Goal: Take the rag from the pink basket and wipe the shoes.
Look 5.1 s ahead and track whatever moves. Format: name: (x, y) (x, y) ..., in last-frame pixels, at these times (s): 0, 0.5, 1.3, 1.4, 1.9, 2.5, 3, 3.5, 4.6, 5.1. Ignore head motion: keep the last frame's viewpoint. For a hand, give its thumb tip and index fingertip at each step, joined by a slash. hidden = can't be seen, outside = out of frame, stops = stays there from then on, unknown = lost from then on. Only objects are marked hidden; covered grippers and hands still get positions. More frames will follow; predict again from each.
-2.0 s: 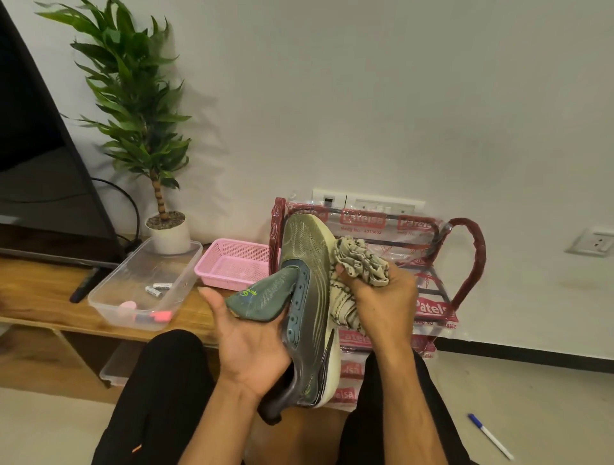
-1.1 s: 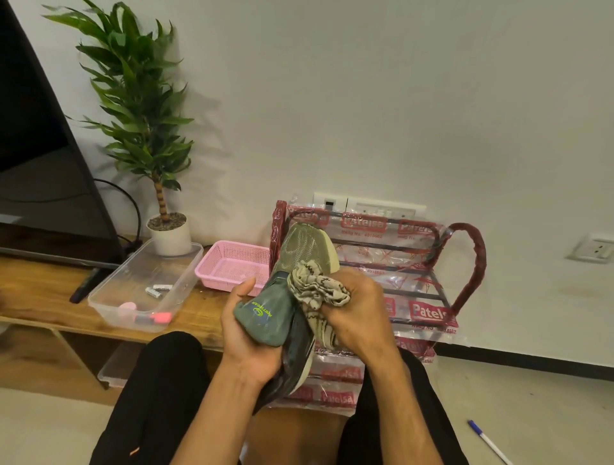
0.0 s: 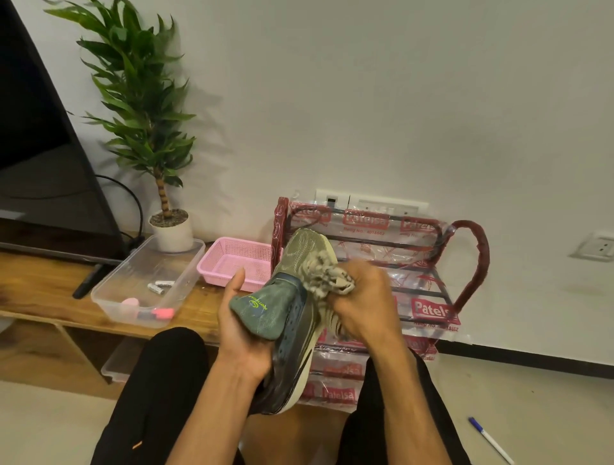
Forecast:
beige patterned rag: (326, 282) (308, 285) (311, 278) (325, 254) (334, 249) (314, 268) (309, 274) (327, 257) (318, 277) (338, 264)
left hand: (248, 268)/(292, 276) (253, 276)/(286, 279) (280, 287)/(304, 284) (280, 283)/(305, 281) (274, 282)/(298, 283) (264, 282)/(288, 282) (273, 284)/(297, 287) (285, 284)/(307, 290) (294, 284)/(317, 287) (290, 286)/(314, 292)
right hand: (317, 288)/(322, 280) (305, 287)/(308, 287) (308, 282)/(309, 272) (317, 263)/(324, 249) (326, 258)/(335, 243) (308, 280)/(314, 267) (305, 281)/(308, 270) (323, 262)/(329, 250) (316, 284)/(318, 273) (334, 268)/(338, 258)

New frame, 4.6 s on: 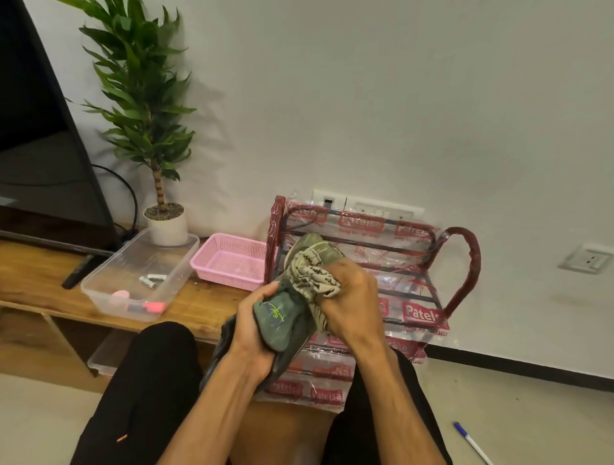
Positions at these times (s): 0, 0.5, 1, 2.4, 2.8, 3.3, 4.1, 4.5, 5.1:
beige patterned rag: (312, 276) (332, 264) (342, 258) (316, 284) (314, 273) (315, 282) (332, 277) (328, 273) (345, 258)
left hand: (287, 282)/(311, 285) (283, 284)/(307, 291) (269, 282)/(293, 289) (248, 280)/(278, 282) (256, 277)/(289, 283) (278, 275)/(307, 283) (278, 272)/(308, 287) (291, 277)/(319, 291) (309, 288)/(326, 297)
right hand: (310, 283)/(311, 272) (327, 268)/(333, 259) (336, 264)/(345, 249) (309, 292)/(312, 286) (306, 284)/(312, 264) (311, 287)/(312, 278) (322, 283)/(324, 271) (325, 283)/(328, 273) (338, 268)/(340, 262)

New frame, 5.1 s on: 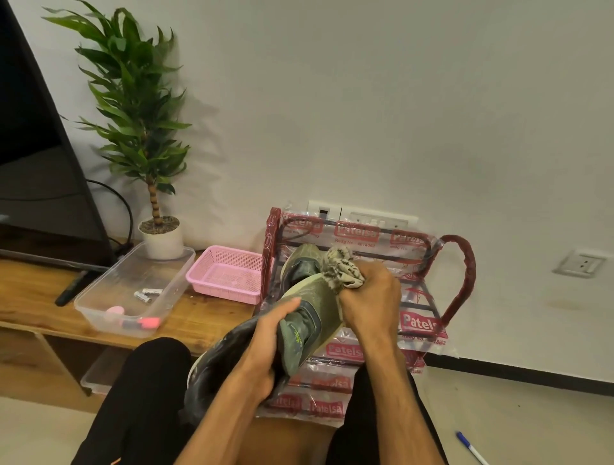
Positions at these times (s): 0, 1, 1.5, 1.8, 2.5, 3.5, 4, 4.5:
grey-green sneaker: (286, 331) (260, 327) (265, 323) (263, 325) (256, 329) (259, 324) (267, 316) (257, 321)
beige patterned rag: (341, 269) (330, 293) (348, 277) (333, 280) (339, 283) (357, 280) (361, 285) (339, 299)
left hand: (305, 302)/(322, 310) (309, 332)/(319, 333) (311, 326)/(318, 330) (316, 325)/(320, 326) (320, 329)/(319, 330) (314, 332)/(314, 342) (312, 316)/(306, 326) (308, 297)/(298, 292)
right hand: (334, 280)/(336, 275) (330, 298)/(325, 297) (348, 285)/(343, 281) (331, 290)/(327, 284) (336, 291)/(332, 289) (353, 288)/(353, 277) (358, 295)/(356, 283) (341, 308)/(333, 303)

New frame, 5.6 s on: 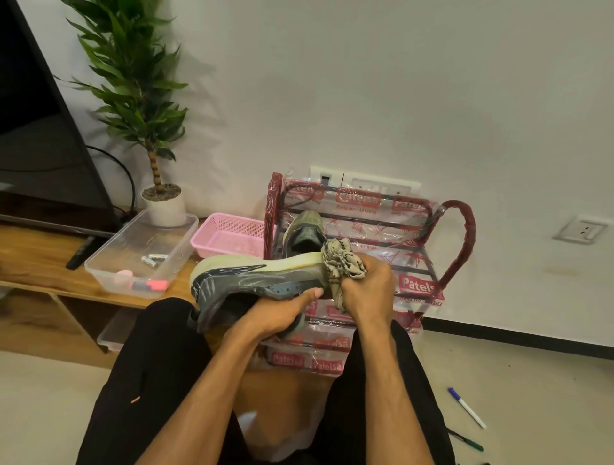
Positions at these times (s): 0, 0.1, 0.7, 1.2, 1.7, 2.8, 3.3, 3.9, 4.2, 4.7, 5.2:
grey-green sneaker: (261, 282) (263, 283) (260, 280) (266, 279) (268, 276) (260, 278) (261, 278) (258, 279) (261, 277) (259, 270) (265, 259)
beige patterned rag: (342, 264) (334, 267) (315, 266) (337, 269) (340, 271) (314, 271) (323, 273) (311, 279) (328, 277) (327, 268) (327, 256)
left hand: (326, 286)/(316, 279) (326, 288)/(315, 280) (301, 305)/(307, 310) (318, 297)/(323, 298) (312, 301)/(317, 296) (306, 299)/(314, 300) (303, 301)/(311, 297) (312, 306)/(319, 299) (310, 301)/(316, 298) (312, 288)/(312, 295) (308, 283)/(313, 278)
right hand: (342, 276)/(336, 267) (333, 276)/(328, 273) (317, 276)/(313, 276) (335, 276)/(332, 275) (344, 278)/(341, 278) (312, 278)/(310, 278) (323, 280)/(321, 282) (302, 287)/(305, 281) (316, 287)/(318, 284) (322, 276)/(321, 274) (325, 264)/(323, 260)

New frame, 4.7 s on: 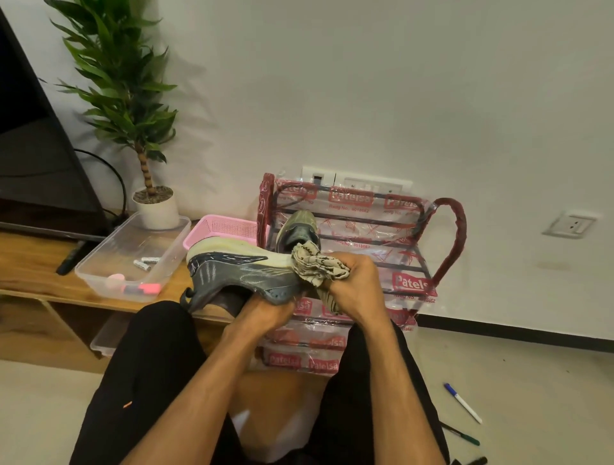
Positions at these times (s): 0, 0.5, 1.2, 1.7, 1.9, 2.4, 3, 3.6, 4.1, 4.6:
grey-green sneaker: (251, 271) (258, 260) (246, 269) (247, 282) (243, 285) (230, 287) (243, 297) (266, 301) (283, 288) (286, 282)
beige patterned rag: (319, 268) (319, 256) (294, 267) (301, 283) (297, 284) (269, 284) (289, 284) (330, 262) (322, 266) (299, 261)
left hand: (305, 288)/(305, 295) (301, 282)/(306, 278) (299, 305)/(305, 298) (294, 311)/(298, 303) (296, 313)/(300, 301) (296, 319)/(295, 293) (302, 324)/(301, 307) (297, 292)/(303, 294) (257, 253)/(298, 259) (251, 244)/(300, 250)
right hand: (314, 276)/(313, 273) (316, 263)/(314, 259) (284, 272)/(288, 266) (296, 290)/(296, 286) (288, 291)/(288, 283) (272, 291)/(267, 288) (297, 291)/(293, 294) (325, 270)/(325, 251) (320, 274)/(311, 260) (301, 268)/(296, 258)

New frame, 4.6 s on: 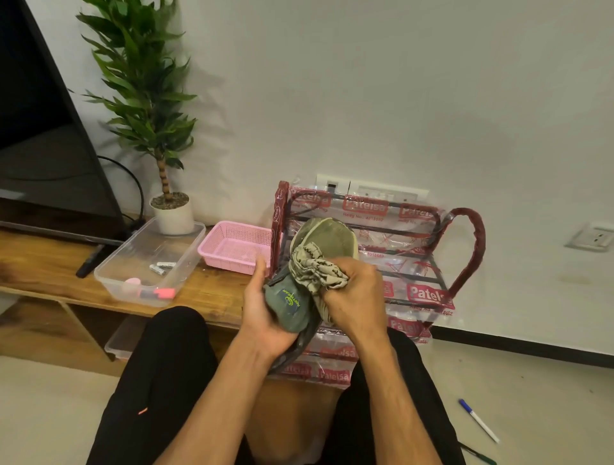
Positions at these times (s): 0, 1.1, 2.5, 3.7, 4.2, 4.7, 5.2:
grey-green sneaker: (302, 292) (287, 276) (309, 270) (290, 292) (302, 272) (295, 271) (296, 270)
beige patterned rag: (316, 271) (321, 266) (298, 285) (309, 264) (304, 289) (305, 285) (308, 276)
left hand: (268, 253)/(317, 260) (263, 241)/(308, 252) (275, 260)/(311, 268) (275, 256)/(316, 263) (264, 264)/(308, 270) (260, 263)/(297, 260) (262, 260)/(302, 256)
right hand: (318, 279)/(313, 268) (317, 274)/(316, 271) (286, 293)/(285, 282) (294, 266)/(302, 262) (292, 296)/(294, 290) (298, 291)/(303, 287) (299, 283)/(305, 283)

